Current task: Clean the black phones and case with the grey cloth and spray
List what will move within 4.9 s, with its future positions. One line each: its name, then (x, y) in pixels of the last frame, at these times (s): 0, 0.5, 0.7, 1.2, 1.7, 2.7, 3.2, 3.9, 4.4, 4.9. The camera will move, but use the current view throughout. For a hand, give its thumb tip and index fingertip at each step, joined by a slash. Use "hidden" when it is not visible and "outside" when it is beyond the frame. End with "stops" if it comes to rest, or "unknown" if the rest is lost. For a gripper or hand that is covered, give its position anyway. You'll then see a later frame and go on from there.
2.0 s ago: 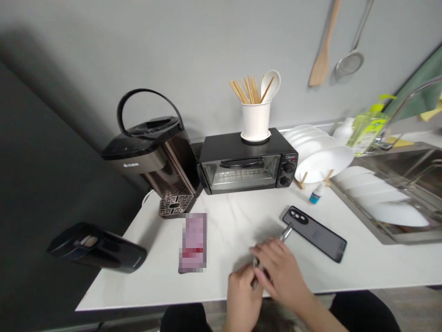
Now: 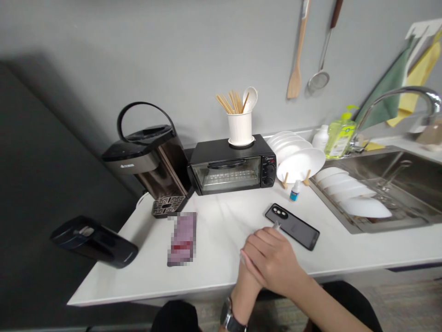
black smartphone: hidden (264, 245) (267, 242) (271, 245) (269, 245) (265, 251) (266, 251) (262, 253) (261, 250) (256, 254)
grey cloth: (244, 258) (256, 242) (258, 243) (274, 233) (281, 225) (273, 231) (249, 250) (271, 227) (276, 223) (263, 235)
right hand: (249, 242)/(251, 251) (255, 238)/(258, 245) (253, 242)/(258, 245) (283, 224)/(283, 238) (285, 215)/(284, 228) (271, 233)/(263, 231) (256, 251)/(246, 240) (268, 229)/(265, 238) (267, 227)/(264, 233) (257, 238)/(257, 246)

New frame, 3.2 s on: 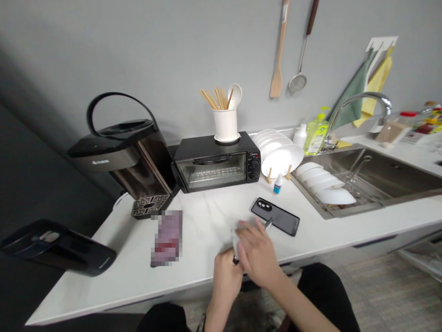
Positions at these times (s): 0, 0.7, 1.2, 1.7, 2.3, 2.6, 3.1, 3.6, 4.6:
black smartphone: (252, 242) (248, 244) (248, 242) (243, 245) (249, 230) (240, 247) (246, 234) (240, 224) hidden
grey cloth: (236, 242) (257, 219) (261, 214) (249, 227) (218, 255) (229, 242) (248, 219) (241, 223) (233, 226)
left hand: (244, 251)/(249, 258) (247, 249)/(250, 248) (245, 248)/(249, 248) (243, 248)/(247, 252) (238, 248)/(240, 258) (241, 248)/(243, 252) (249, 236)/(249, 233) (239, 231)/(242, 234) (239, 232)/(244, 235)
right hand: (242, 242)/(233, 233) (253, 220)/(252, 229) (253, 219)/(250, 225) (244, 230)/(244, 238) (226, 247)/(230, 251) (239, 233)/(240, 240) (263, 216)/(243, 226) (231, 225)/(236, 225) (234, 222)/(236, 221)

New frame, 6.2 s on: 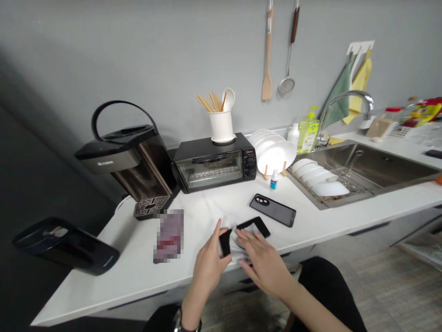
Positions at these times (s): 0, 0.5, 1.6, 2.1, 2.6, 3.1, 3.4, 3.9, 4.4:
grey cloth: (235, 242) (230, 241) (244, 233) (244, 233) (236, 238) (234, 240) (239, 235) (242, 230) (249, 230)
right hand: (242, 259)/(236, 238) (230, 263)/(229, 235) (245, 253)/(244, 228) (247, 248)/(247, 225) (237, 257)/(237, 229) (230, 262)/(232, 232) (231, 260)/(238, 227) (235, 252)/(242, 223) (245, 246)/(246, 225)

